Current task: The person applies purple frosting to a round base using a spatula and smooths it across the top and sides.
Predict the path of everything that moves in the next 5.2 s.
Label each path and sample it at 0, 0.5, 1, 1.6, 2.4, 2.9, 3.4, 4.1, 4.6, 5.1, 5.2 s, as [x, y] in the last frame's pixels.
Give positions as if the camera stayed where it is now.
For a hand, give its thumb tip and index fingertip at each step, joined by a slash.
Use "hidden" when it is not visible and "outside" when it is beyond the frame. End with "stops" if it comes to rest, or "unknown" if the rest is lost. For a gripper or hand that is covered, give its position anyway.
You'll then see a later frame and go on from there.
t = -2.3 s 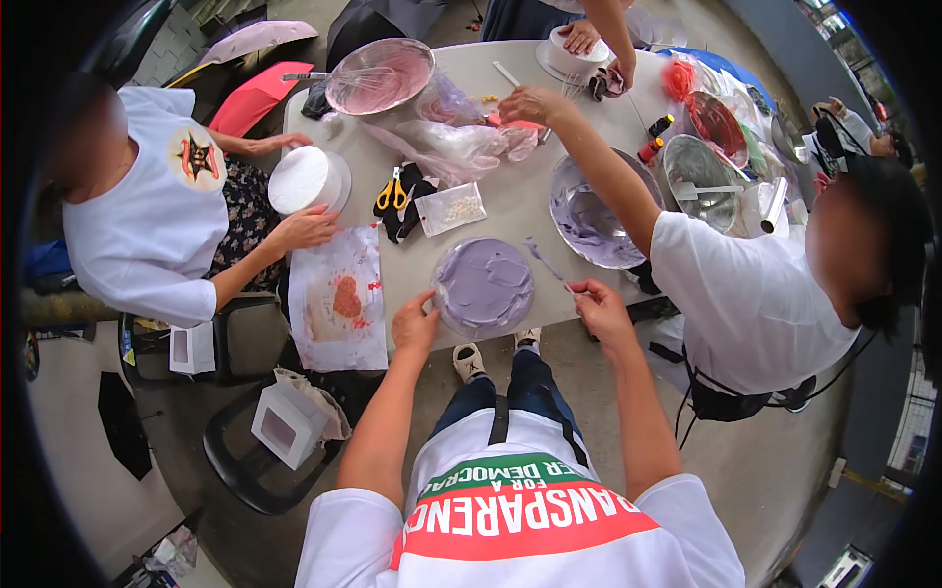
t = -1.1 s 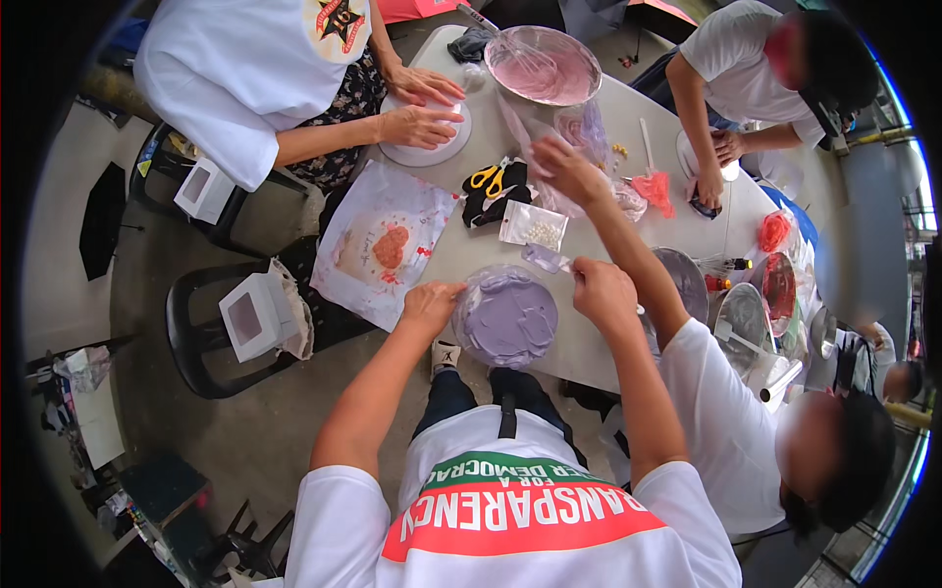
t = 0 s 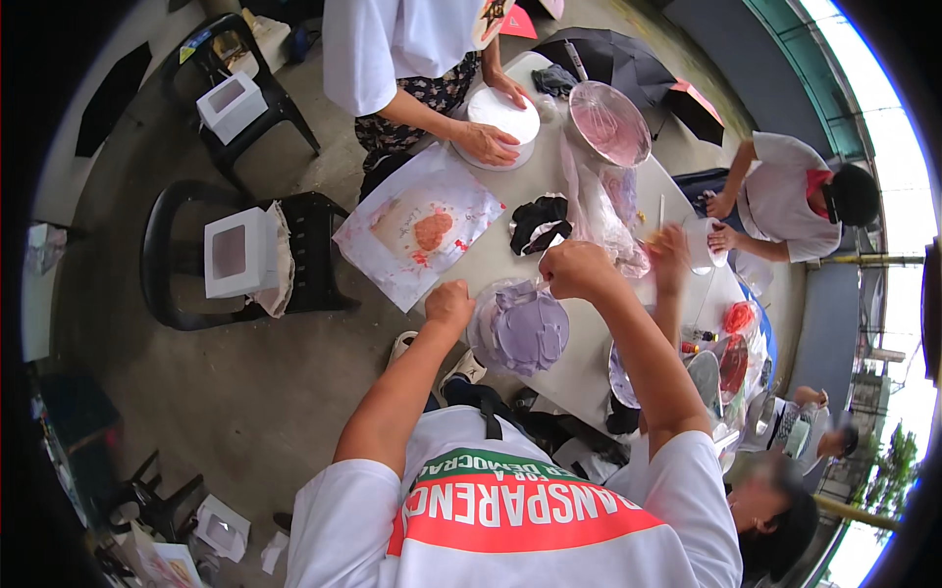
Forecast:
frosting spatula: [536, 287] [533, 263] [569, 376] [538, 379] [514, 377] [543, 360] [568, 389] [584, 333] [576, 321] [568, 357] [567, 369]
purple frosted round cake on its board: [520, 326] [515, 328] [505, 310] stops
left hand: [471, 300]/[461, 296] [471, 304]/[458, 303] [468, 336]/[466, 349] [494, 350]/[482, 364] [492, 349]/[481, 364] [486, 344]/[476, 361] [481, 343]/[471, 360] [461, 335]/[456, 352] [459, 335]/[455, 350] [450, 334]/[444, 347] [439, 333]/[434, 346]
right hand: [560, 285]/[550, 280] [563, 270]/[560, 267] [562, 412]/[561, 408] [521, 388]/[525, 387] [504, 397]/[503, 397] [534, 375]/[534, 372] [559, 413]/[560, 408] [590, 358]/[594, 342] [589, 344]/[584, 330] [575, 385]/[576, 373] [572, 395]/[574, 382]

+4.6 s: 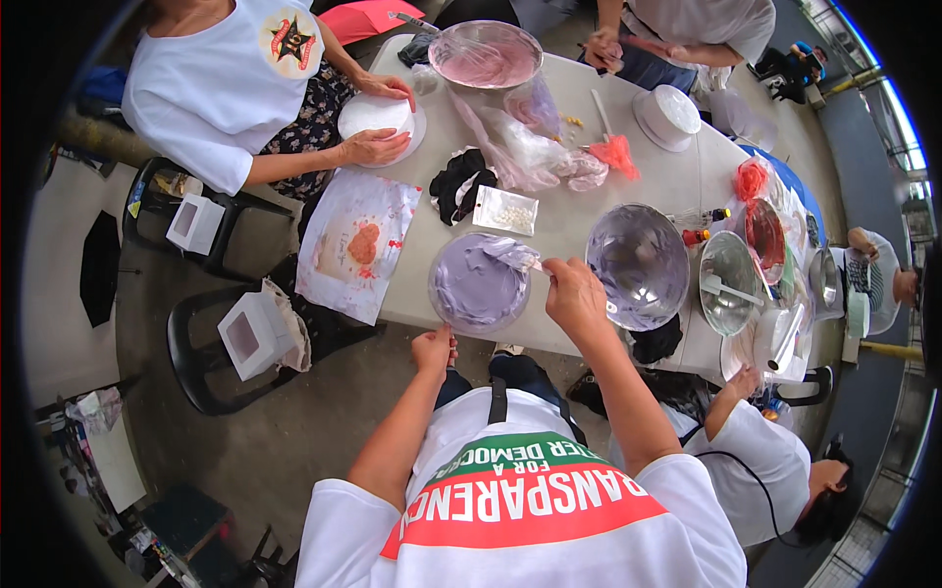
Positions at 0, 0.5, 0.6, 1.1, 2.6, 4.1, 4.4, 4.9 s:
frosting spatula: [533, 263] [542, 304] [544, 317] [543, 284] [522, 322] [528, 287] [506, 289] [519, 270]
purple frosted round cake on its board: [480, 282] [480, 282] [480, 282] [480, 282] [480, 282] [500, 279] stops
left hand: [447, 322]/[450, 337] [438, 324]/[438, 339] [429, 328]/[429, 341] [385, 349]/[386, 356] [369, 362]/[370, 367] [452, 309]/[450, 282] stops
right hand: [558, 281]/[547, 268] [561, 330]/[558, 316] [560, 343]/[558, 328] [557, 310]/[557, 296] [536, 352]/[537, 334] [529, 317]/[535, 294] [513, 320]/[516, 296] [528, 301]/[533, 278]

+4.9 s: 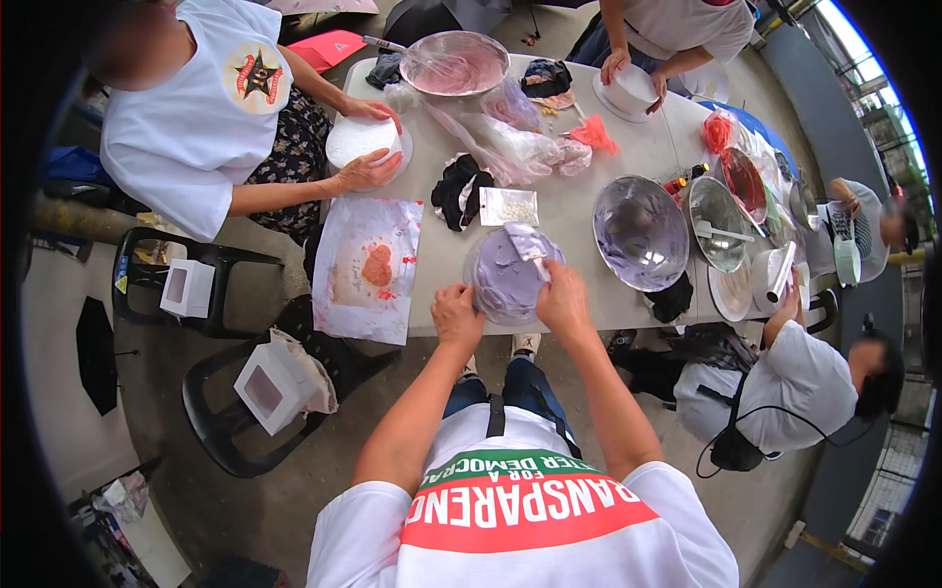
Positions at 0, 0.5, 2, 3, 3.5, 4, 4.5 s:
frosting spatula: [536, 259] [537, 262] [543, 275] [547, 252] [564, 250] [585, 256] [558, 270]
right hand: [551, 286]/[550, 264] [553, 293]/[550, 269] [571, 290]/[553, 272] [571, 262]/[555, 248] [592, 259]/[575, 246] [614, 263]/[597, 250] [584, 274]/[569, 264]

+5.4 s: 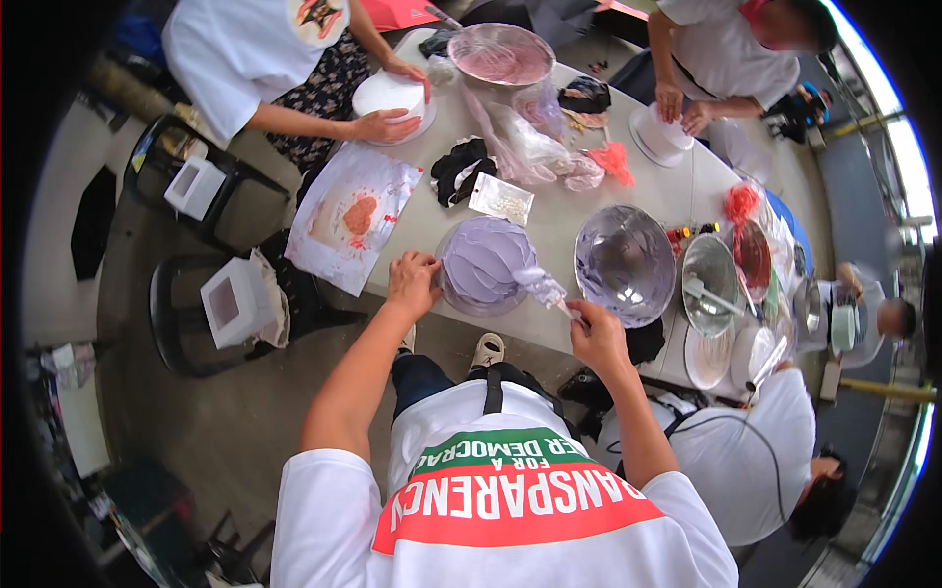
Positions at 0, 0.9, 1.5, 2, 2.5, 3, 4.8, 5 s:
frosting spatula: [556, 300] [522, 310] [522, 307] [520, 299] [485, 274] [471, 288] [539, 276] [532, 273]
right hand: [577, 320]/[571, 301] [515, 342]/[525, 327] [511, 326]/[515, 323] [513, 316]/[516, 314] [478, 307]/[482, 305] [469, 313]/[469, 312] [527, 312]/[534, 300] [522, 306]/[529, 293]

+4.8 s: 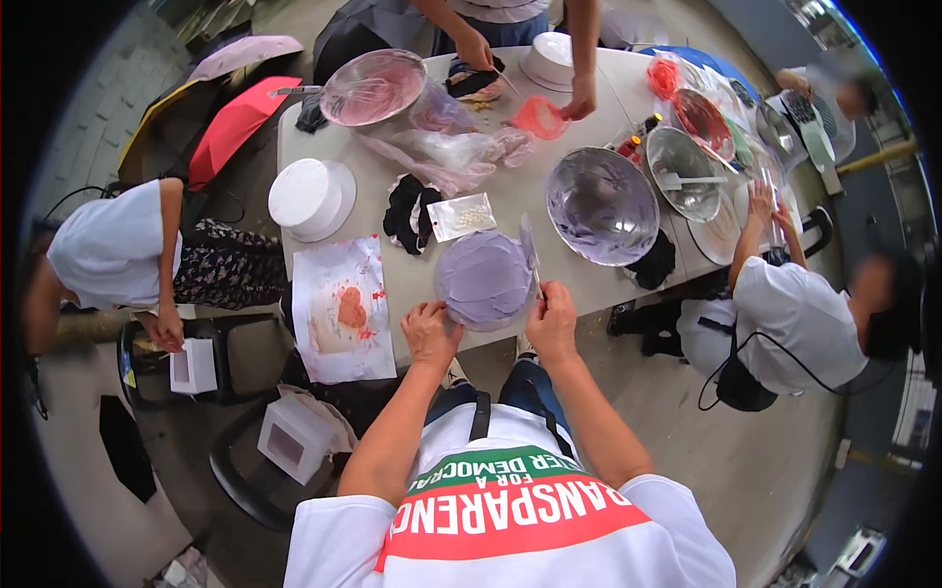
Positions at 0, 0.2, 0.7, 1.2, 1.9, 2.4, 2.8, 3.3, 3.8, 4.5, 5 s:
frosting spatula: [533, 265] [525, 266] [508, 266] [471, 268] [515, 264] [545, 274] [512, 253] [513, 277] [534, 309] [513, 318] [557, 294]
left hand: [457, 328]/[446, 311] [459, 328]/[448, 311] [461, 327]/[450, 311] [463, 327]/[452, 310] [464, 326]/[453, 309] [456, 325]/[446, 309] [423, 314]/[415, 295] [424, 316]/[420, 298] [427, 317]/[421, 300] [432, 313]/[424, 297] [462, 344]/[458, 334]
right hand: [543, 301]/[542, 287] [535, 299]/[534, 284] [520, 299]/[519, 284] [488, 307]/[486, 291] [516, 300]/[516, 292] [557, 302]/[556, 292] [531, 276]/[526, 268] [538, 307]/[532, 301] [548, 335]/[545, 328] [535, 351]/[532, 345] [567, 332]/[565, 322]

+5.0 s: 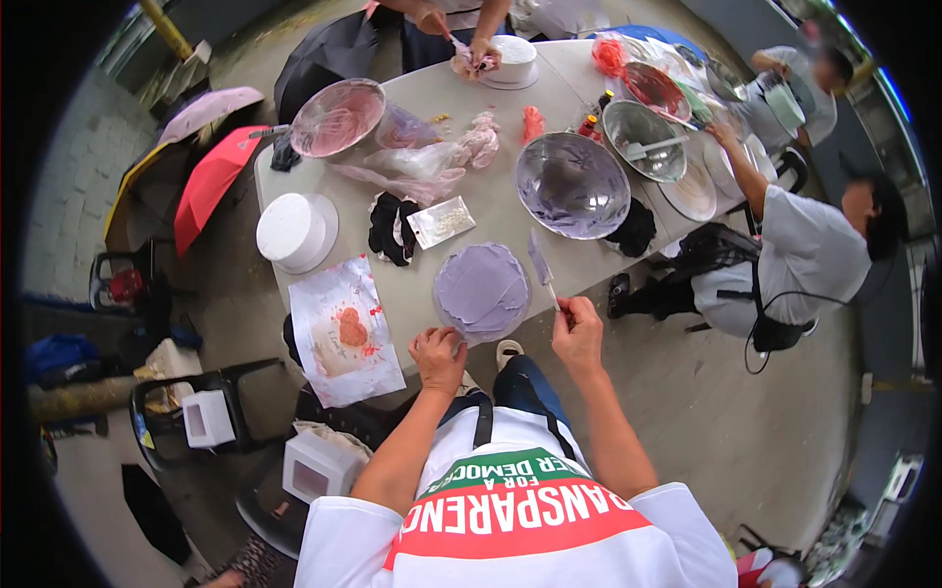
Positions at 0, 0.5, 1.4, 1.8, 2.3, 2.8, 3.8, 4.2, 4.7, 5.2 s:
frosting spatula: [546, 278] [513, 253] [526, 274] [516, 270] [482, 279] [463, 296] [477, 283] [518, 270] [493, 267] [534, 270]
right hand: [563, 312]/[559, 303] [543, 282]/[536, 273] [538, 306]/[537, 295] [527, 305]/[528, 293] [497, 315]/[496, 303] [477, 322]/[473, 312] [498, 296]/[499, 292] [541, 282]/[543, 281] [516, 275]/[516, 271] [557, 285]/[558, 282]

